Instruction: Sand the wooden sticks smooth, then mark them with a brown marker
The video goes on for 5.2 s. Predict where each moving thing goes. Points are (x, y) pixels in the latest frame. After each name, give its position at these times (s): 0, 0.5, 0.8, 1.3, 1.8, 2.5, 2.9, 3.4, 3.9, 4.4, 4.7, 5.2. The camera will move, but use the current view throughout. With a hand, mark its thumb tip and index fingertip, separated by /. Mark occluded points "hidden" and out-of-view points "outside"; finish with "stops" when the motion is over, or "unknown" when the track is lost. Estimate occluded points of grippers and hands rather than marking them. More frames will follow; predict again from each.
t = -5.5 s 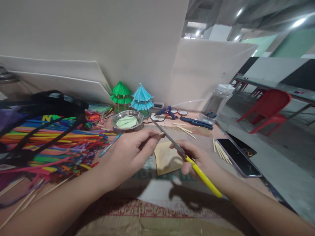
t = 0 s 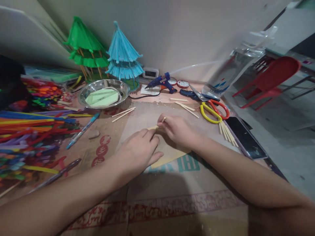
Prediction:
short wooden stick: (162, 122) (165, 121) (164, 120) (162, 120) (162, 122) (172, 113) (208, 103) (216, 100) (208, 102) (193, 126) (173, 134) (166, 140)
left hand: (161, 153)/(156, 143) (162, 153)/(157, 143) (161, 154)/(156, 143) (161, 153)/(156, 144) (162, 153)/(156, 143) (161, 152)/(156, 144) (159, 150)/(156, 144) (159, 149)/(156, 143) (159, 149)/(156, 142) (159, 149)/(160, 142) (159, 131)/(164, 130) (166, 140)/(168, 149)
right hand: (161, 123)/(161, 126) (162, 123)/(161, 124) (158, 123)/(159, 127) (160, 125)/(160, 128) (160, 125)/(159, 129) (166, 114)/(168, 120) (214, 89)/(198, 116) (222, 90)/(202, 121) (214, 97)/(197, 122) (215, 122)/(184, 120) (171, 141)/(175, 133) (160, 154)/(161, 154)

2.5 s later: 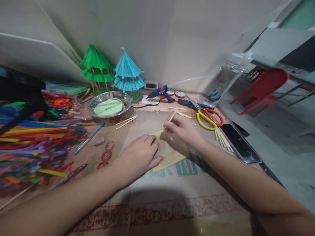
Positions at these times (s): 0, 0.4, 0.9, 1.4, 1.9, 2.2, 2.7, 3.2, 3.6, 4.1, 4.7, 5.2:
yellow-handled scissors: (202, 117) (202, 117) (202, 117) (202, 117) (202, 117) (202, 117) (202, 117) (202, 117) (202, 117) (201, 116) (213, 114) (189, 156)
short wooden stick: (170, 121) (195, 114) (200, 112) (195, 113) (182, 131) (169, 139) (163, 144) (161, 141) (159, 139) (149, 145) (144, 119) (145, 121)
left hand: (161, 157)/(156, 149) (159, 155)/(156, 150) (159, 154)/(156, 148) (159, 154)/(156, 148) (159, 155)/(160, 148) (159, 136)/(163, 136) (163, 144)/(166, 151) (163, 144)/(160, 143) (162, 142)/(160, 145) (161, 141)/(156, 134) (141, 120)/(146, 126) (146, 126)/(145, 129)
right hand: (165, 122)/(167, 127) (198, 104)/(189, 124) (201, 106)/(192, 128) (197, 110)/(188, 129) (196, 128)/(177, 127) (167, 143)/(171, 137) (159, 154)/(160, 155) (153, 157)/(154, 155) (157, 154)/(155, 160) (203, 119)/(203, 110) (195, 119)/(192, 109) (179, 182)/(165, 144)

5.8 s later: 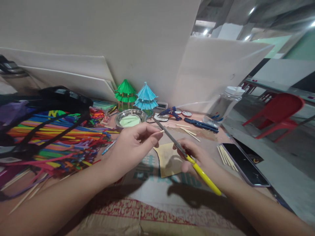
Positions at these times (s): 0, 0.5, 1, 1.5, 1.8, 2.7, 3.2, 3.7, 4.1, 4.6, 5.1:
yellow-handled scissors: (190, 159) (189, 159) (187, 158) (189, 157) (189, 158) (191, 159) (191, 158) (191, 159) (192, 159) (194, 151) (206, 133)
left hand: (159, 134)/(159, 139) (157, 137)/(160, 140) (160, 135)/(159, 141) (158, 135)/(159, 141) (159, 136)/(159, 141) (159, 133)/(157, 146) (156, 135)/(156, 145) (158, 136)/(158, 145) (158, 136)/(157, 144) (160, 134)/(161, 137) (165, 136)/(162, 139)
right hand: (182, 169)/(172, 151) (181, 170)/(171, 153) (171, 164)/(174, 152) (175, 170)/(171, 153) (174, 168)/(173, 154) (177, 170)/(172, 154) (173, 168)/(175, 157) unknown

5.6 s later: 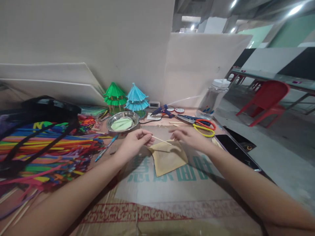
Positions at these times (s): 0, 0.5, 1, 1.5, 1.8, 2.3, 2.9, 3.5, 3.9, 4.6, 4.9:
short wooden stick: (162, 140) (179, 127) (182, 127) stops
short wooden stick: hidden (137, 134) (143, 132) (169, 147) (170, 150) (169, 152) (164, 164) (164, 162) (167, 164) (175, 148) (169, 159)
left hand: (154, 133)/(152, 137) (135, 136)/(134, 138) (140, 139)/(139, 139) (161, 152)/(162, 153) (164, 159)/(163, 161) (165, 161)/(164, 164) (162, 156)/(163, 157) (163, 156)/(164, 157) (160, 153)/(160, 157) (161, 159)/(162, 160) (161, 167)/(162, 157)
right hand: (175, 131)/(170, 133) (182, 129)/(182, 132) (177, 141)/(176, 144) (170, 145)/(167, 149) (168, 148)/(168, 153) (165, 150)/(168, 156) (160, 161)/(165, 168) (161, 159)/(165, 166) (163, 157)/(163, 163) (170, 150)/(168, 155) (164, 161)/(164, 166)

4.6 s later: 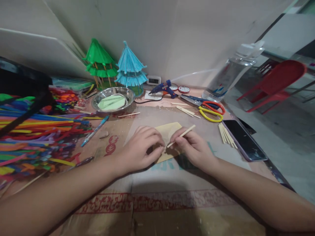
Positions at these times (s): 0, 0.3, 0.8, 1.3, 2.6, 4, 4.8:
short wooden stick: (181, 136) (171, 148) (171, 147) (171, 148) (168, 152) stops
left hand: (162, 148)/(162, 148) (160, 154)/(162, 143) (160, 154)/(160, 145) (161, 162)/(161, 144) (160, 164)/(161, 145) (159, 161)/(161, 145) (160, 161)/(161, 145)
right hand: (174, 138)/(171, 143) (165, 149)/(165, 155) (163, 149)/(164, 156) (164, 151)/(163, 157) (164, 153)/(162, 162) stops

